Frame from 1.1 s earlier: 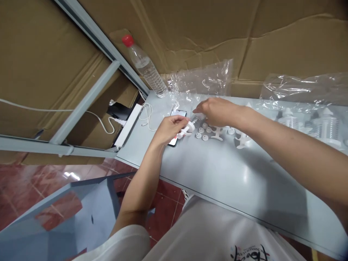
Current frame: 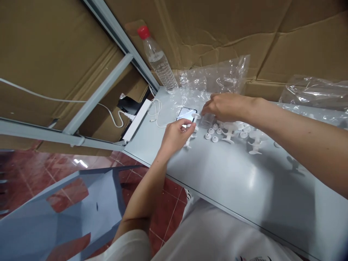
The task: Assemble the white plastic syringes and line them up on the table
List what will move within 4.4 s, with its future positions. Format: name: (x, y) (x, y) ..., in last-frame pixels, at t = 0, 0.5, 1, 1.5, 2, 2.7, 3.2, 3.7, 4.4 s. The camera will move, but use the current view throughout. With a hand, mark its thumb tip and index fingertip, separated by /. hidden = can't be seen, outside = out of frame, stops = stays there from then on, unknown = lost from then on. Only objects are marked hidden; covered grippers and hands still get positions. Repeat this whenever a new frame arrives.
smartphone: (185, 119) (185, 119) (184, 127) (182, 124) stops
white syringe plunger: (192, 129) (196, 122) (197, 126) stops
clear syringe barrel: (207, 118) (212, 112) stops
white syringe plunger: (229, 133) (229, 133) (229, 133) (229, 133) (229, 133) (229, 133) (229, 133) (240, 121) (255, 172)
clear syringe barrel: (234, 114) (234, 114) (234, 114) (234, 114) (234, 114) (234, 114) (234, 114) (241, 107) (288, 165)
left hand: (195, 125)/(193, 128) (199, 123)/(197, 115) (182, 139)/(179, 128) (182, 136)/(176, 125) (177, 110)/(180, 107) (197, 90)/(196, 80) (240, 131)/(230, 121) (246, 120)/(235, 113) (269, 189)/(278, 164)
right hand: (209, 115)/(203, 116) (226, 125)/(217, 122) (241, 182)/(236, 178) (246, 177)/(242, 171) (248, 180)/(243, 175) (256, 174)/(252, 171) (262, 168)/(260, 159) (278, 167)/(271, 159) (282, 169)/(275, 170)

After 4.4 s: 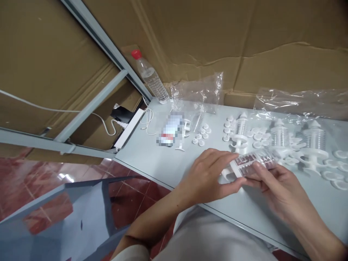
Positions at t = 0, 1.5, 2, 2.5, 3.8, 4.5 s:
white syringe plunger: (233, 170) (209, 147) (219, 122) (218, 146) (182, 126) (177, 138)
clear syringe barrel: (258, 162) (274, 175) (255, 182) (248, 119) (217, 128) hidden
left hand: (243, 184)/(246, 160) (214, 151)/(208, 140) (225, 124)/(215, 124) (226, 151)/(215, 145) (191, 124)/(184, 128) (188, 140)/(182, 138)
right hand: (254, 166)/(250, 168) (278, 171)/(267, 172) (251, 180)/(246, 170) (243, 120)/(249, 116) (205, 133)/(219, 122) (202, 140)/(206, 130)

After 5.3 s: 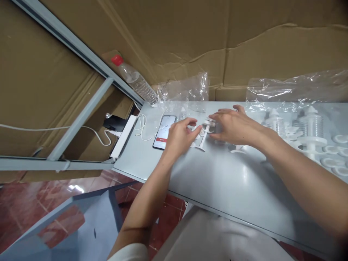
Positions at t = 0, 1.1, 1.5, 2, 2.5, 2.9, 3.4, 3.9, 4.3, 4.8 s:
smartphone: (164, 132) (155, 147) (156, 133) (152, 130) stops
white syringe plunger: (172, 138) (172, 138) (172, 138) (172, 138) (172, 138) (172, 138) (171, 128) (174, 127) stops
white syringe plunger: (204, 133) (203, 124) stops
clear syringe barrel: hidden hidden hidden (216, 134) (216, 134) (216, 134) (216, 134) (216, 131) (212, 129) (222, 130)
slim white plastic syringe: (239, 146) (239, 146) (239, 146) (239, 146) (239, 146) (239, 146) (239, 146) (239, 146) (232, 130) (237, 119)
left hand: (199, 127)/(195, 124) (155, 164)/(140, 153) (158, 148)/(143, 139) (159, 147)/(143, 135) (199, 150)/(201, 148) (184, 151)/(183, 144) (174, 139)/(173, 133) (214, 142)/(221, 130) (209, 140)/(213, 128) (260, 148)/(265, 136)
right hand: (213, 132)/(212, 126) (154, 115)/(165, 113) (161, 112)/(166, 110) (195, 116)/(198, 108) (228, 148)/(221, 142) (217, 150)/(214, 141) (222, 159)/(221, 148) (238, 149)/(234, 140) (233, 151)/(226, 151) (307, 165)/(298, 152)

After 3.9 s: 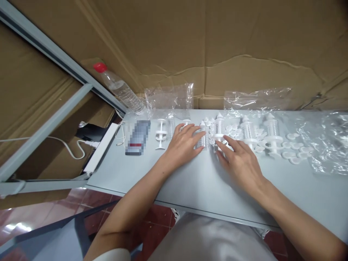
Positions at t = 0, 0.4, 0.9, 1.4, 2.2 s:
slim white plastic syringe: (219, 131) (217, 133) (222, 125) (220, 130) (217, 138)
wide white plastic syringe: (249, 134) (249, 134) (249, 134) (247, 138) (254, 140)
left hand: (201, 145)/(206, 134) (196, 144)/(199, 133) (239, 148)/(241, 137) (235, 138)/(237, 130) (249, 163)/(254, 151)
right hand: (221, 150)/(217, 143) (217, 152)/(211, 153) (272, 157)/(265, 148) (252, 143)/(243, 143) (269, 158)/(260, 154)

